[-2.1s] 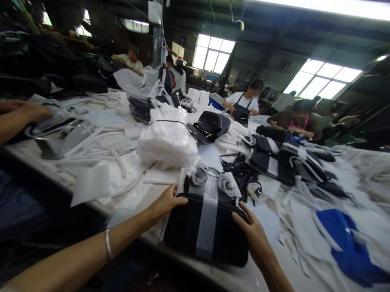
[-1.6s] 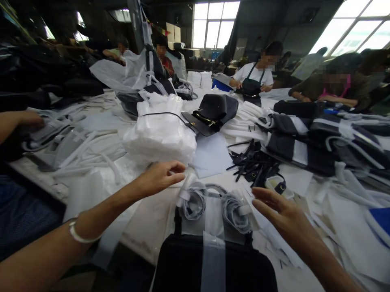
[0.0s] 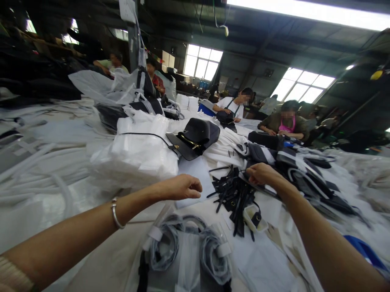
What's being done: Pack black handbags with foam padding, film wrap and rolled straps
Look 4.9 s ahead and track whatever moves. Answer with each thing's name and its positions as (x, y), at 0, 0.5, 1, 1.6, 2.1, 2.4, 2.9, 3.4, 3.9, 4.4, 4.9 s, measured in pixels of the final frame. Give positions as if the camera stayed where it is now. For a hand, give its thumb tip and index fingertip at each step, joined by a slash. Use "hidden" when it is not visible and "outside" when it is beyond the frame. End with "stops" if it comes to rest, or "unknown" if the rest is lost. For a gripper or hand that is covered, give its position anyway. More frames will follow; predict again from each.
black leather strap tag: (245, 173) (229, 184) (210, 218) (216, 230) (195, 237) (199, 241) (200, 245) (206, 229) (195, 231) (197, 209) (197, 205)
left hand: (199, 197)/(201, 194) (219, 217)/(226, 209) (185, 260)/(197, 239) (194, 213)/(203, 212) (188, 212)/(202, 213) (189, 216)/(202, 216) (194, 217)/(202, 219) (190, 222)/(196, 223) (192, 223)/(192, 219) (195, 213)/(195, 210) (193, 204)/(196, 201)
right hand: (243, 172)/(247, 179) (253, 179)/(258, 181) unknown

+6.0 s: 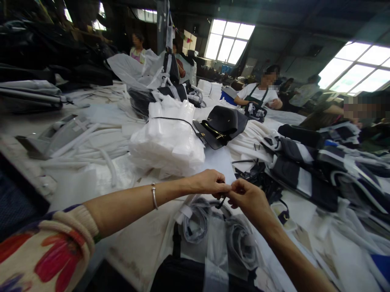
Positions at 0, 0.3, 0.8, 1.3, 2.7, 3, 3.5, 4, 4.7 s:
black leather strap tag: (222, 197) (220, 195) (221, 197) (226, 194) (223, 187) (223, 185) (220, 187) (218, 190) (221, 190)
left hand: (231, 192)/(223, 192) (227, 188)/(220, 187) (223, 188)/(222, 190) (218, 193)/(218, 194) (216, 185)/(218, 187) (217, 184)/(218, 186) (216, 190)/(219, 187) (214, 194)/(219, 192) (217, 194)/(218, 190)
right hand: (224, 189)/(231, 193) (225, 195)/(223, 195) (226, 190)/(225, 193) (233, 192)/(233, 194) (219, 189)/(221, 188) (220, 188)/(221, 187) (221, 191)/(225, 176) (218, 197)/(221, 199) (223, 193)/(227, 198)

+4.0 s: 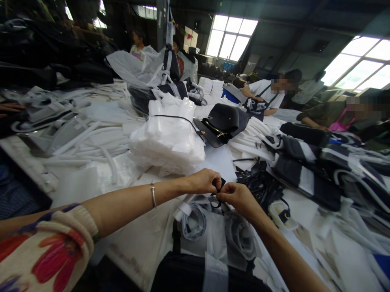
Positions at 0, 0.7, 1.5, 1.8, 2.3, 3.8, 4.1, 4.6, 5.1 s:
black leather strap tag: (219, 188) (222, 188) (227, 177) (221, 175) (222, 175) (223, 241) (224, 233) (222, 226) (224, 197)
small white wrapping sheet: hidden hidden hidden hidden hidden (308, 284) (308, 284) (291, 261) (292, 264)
left hand: (214, 192)/(220, 191) (217, 193)/(218, 188) (213, 196)/(227, 206) (216, 189)/(226, 191) (216, 173)/(224, 169) (224, 217)/(231, 223) (227, 217)/(234, 223) (226, 215)/(233, 218) (228, 206)/(229, 198)
right hand: (218, 195)/(222, 197) (223, 192)/(227, 196) (226, 166)/(230, 171) (223, 171)/(225, 172) (218, 178)/(217, 174) (239, 276)/(230, 270) (328, 278)/(320, 277) (285, 285)/(283, 262) (294, 281)/(291, 282)

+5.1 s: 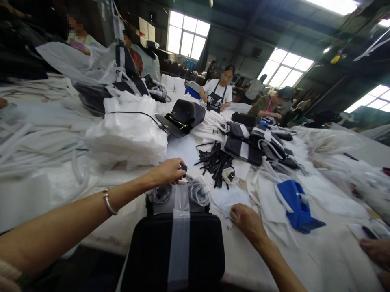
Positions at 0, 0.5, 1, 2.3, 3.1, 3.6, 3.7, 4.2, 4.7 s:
black leather strap tag: (183, 170) (188, 164) hidden (183, 154) (184, 155) (185, 155) (185, 153) (185, 155) (184, 158)
small white wrapping sheet: (230, 200) (216, 179) (178, 172) (186, 153) stops
left hand: (186, 174)/(188, 170) (194, 169)/(194, 164) (187, 162)/(187, 157) (185, 150)/(184, 147) (183, 162)/(180, 162) (184, 159)/(181, 160) (186, 158)/(183, 163) (184, 168)/(184, 169) (182, 171)/(180, 171)
right hand: (233, 210)/(232, 212) (229, 168)/(228, 173) (186, 155)/(189, 158) (183, 154)/(183, 153) stops

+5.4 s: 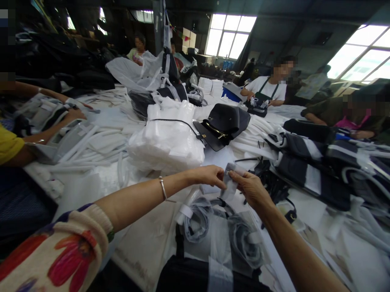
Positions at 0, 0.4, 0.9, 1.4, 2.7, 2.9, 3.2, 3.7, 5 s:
black leather strap tag: (227, 180) (225, 182) (224, 181) (220, 185) (220, 185) (222, 186) (223, 177) (226, 181) hidden
small white wrapping sheet: (232, 178) (229, 176) (226, 176) (220, 177) (224, 176) (225, 175) (227, 172) (231, 174) (235, 181)
left hand: (224, 192)/(223, 187) (228, 183)/(227, 179) (229, 175)/(228, 175) (227, 173)/(226, 176) (224, 171)/(223, 175) (227, 171)/(223, 174) (234, 190)/(219, 185) (226, 193)/(220, 189) (222, 209)/(225, 205)
right hand: (229, 172)/(227, 173) (231, 173)/(234, 175) (230, 170)/(232, 173) (225, 175)/(224, 169) (230, 179)/(230, 180) (222, 179)/(225, 186) (224, 178)/(230, 186) (227, 178)/(228, 181) unknown

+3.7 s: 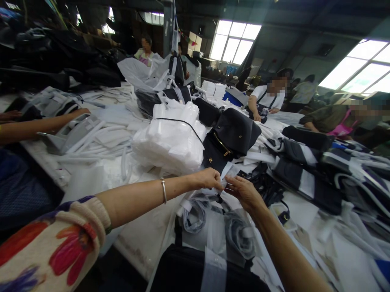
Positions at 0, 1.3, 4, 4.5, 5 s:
black leather strap tag: (224, 178) hidden (221, 190) stops
left hand: (224, 190)/(218, 186) (219, 204)/(223, 201) (227, 178)/(220, 185) unknown

